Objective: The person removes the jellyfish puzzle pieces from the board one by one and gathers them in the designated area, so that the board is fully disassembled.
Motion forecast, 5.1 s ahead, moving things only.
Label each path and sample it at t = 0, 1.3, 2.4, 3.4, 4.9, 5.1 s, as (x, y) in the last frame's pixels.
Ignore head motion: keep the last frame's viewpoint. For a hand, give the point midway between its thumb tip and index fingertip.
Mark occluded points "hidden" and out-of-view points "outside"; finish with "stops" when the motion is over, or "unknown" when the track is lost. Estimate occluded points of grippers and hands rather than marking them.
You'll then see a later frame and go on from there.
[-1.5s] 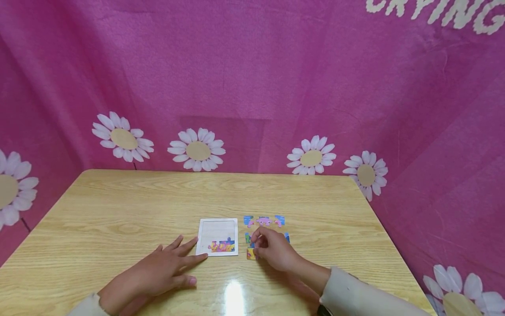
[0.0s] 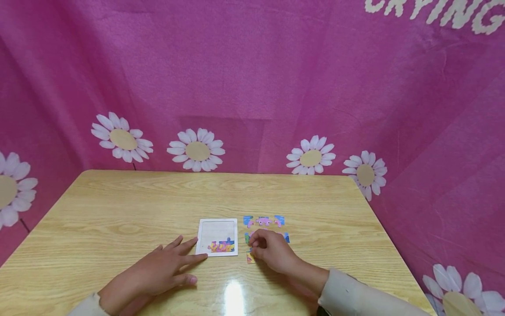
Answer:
pink and yellow edge puzzle piece: (216, 247) (216, 247) (216, 247) (216, 246) (227, 241) (233, 243)
right hand: (254, 245) (226, 238) (225, 243) (224, 242) (234, 235) (240, 236)

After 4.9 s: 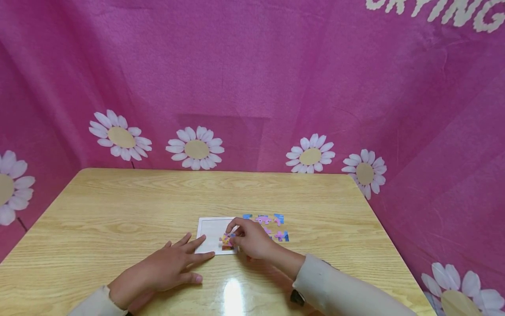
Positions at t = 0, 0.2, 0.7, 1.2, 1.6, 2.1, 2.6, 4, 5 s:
pink and yellow edge puzzle piece: (226, 240) (233, 241) (253, 245) (266, 251) stops
right hand: (233, 234) (239, 235) (257, 237) (269, 243) (270, 246) (271, 246) (263, 239) (228, 240) (229, 242)

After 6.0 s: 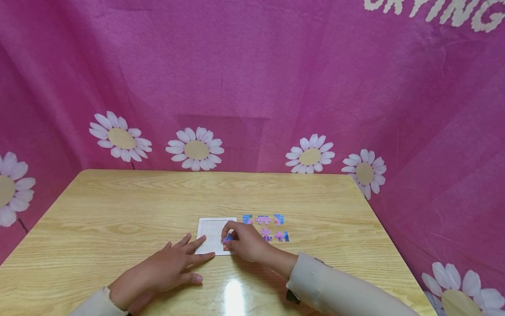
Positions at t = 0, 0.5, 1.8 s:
blue, purple and yellow corner puzzle piece: (228, 241) (238, 242) (283, 248)
right hand: (228, 238) (237, 238) (281, 241)

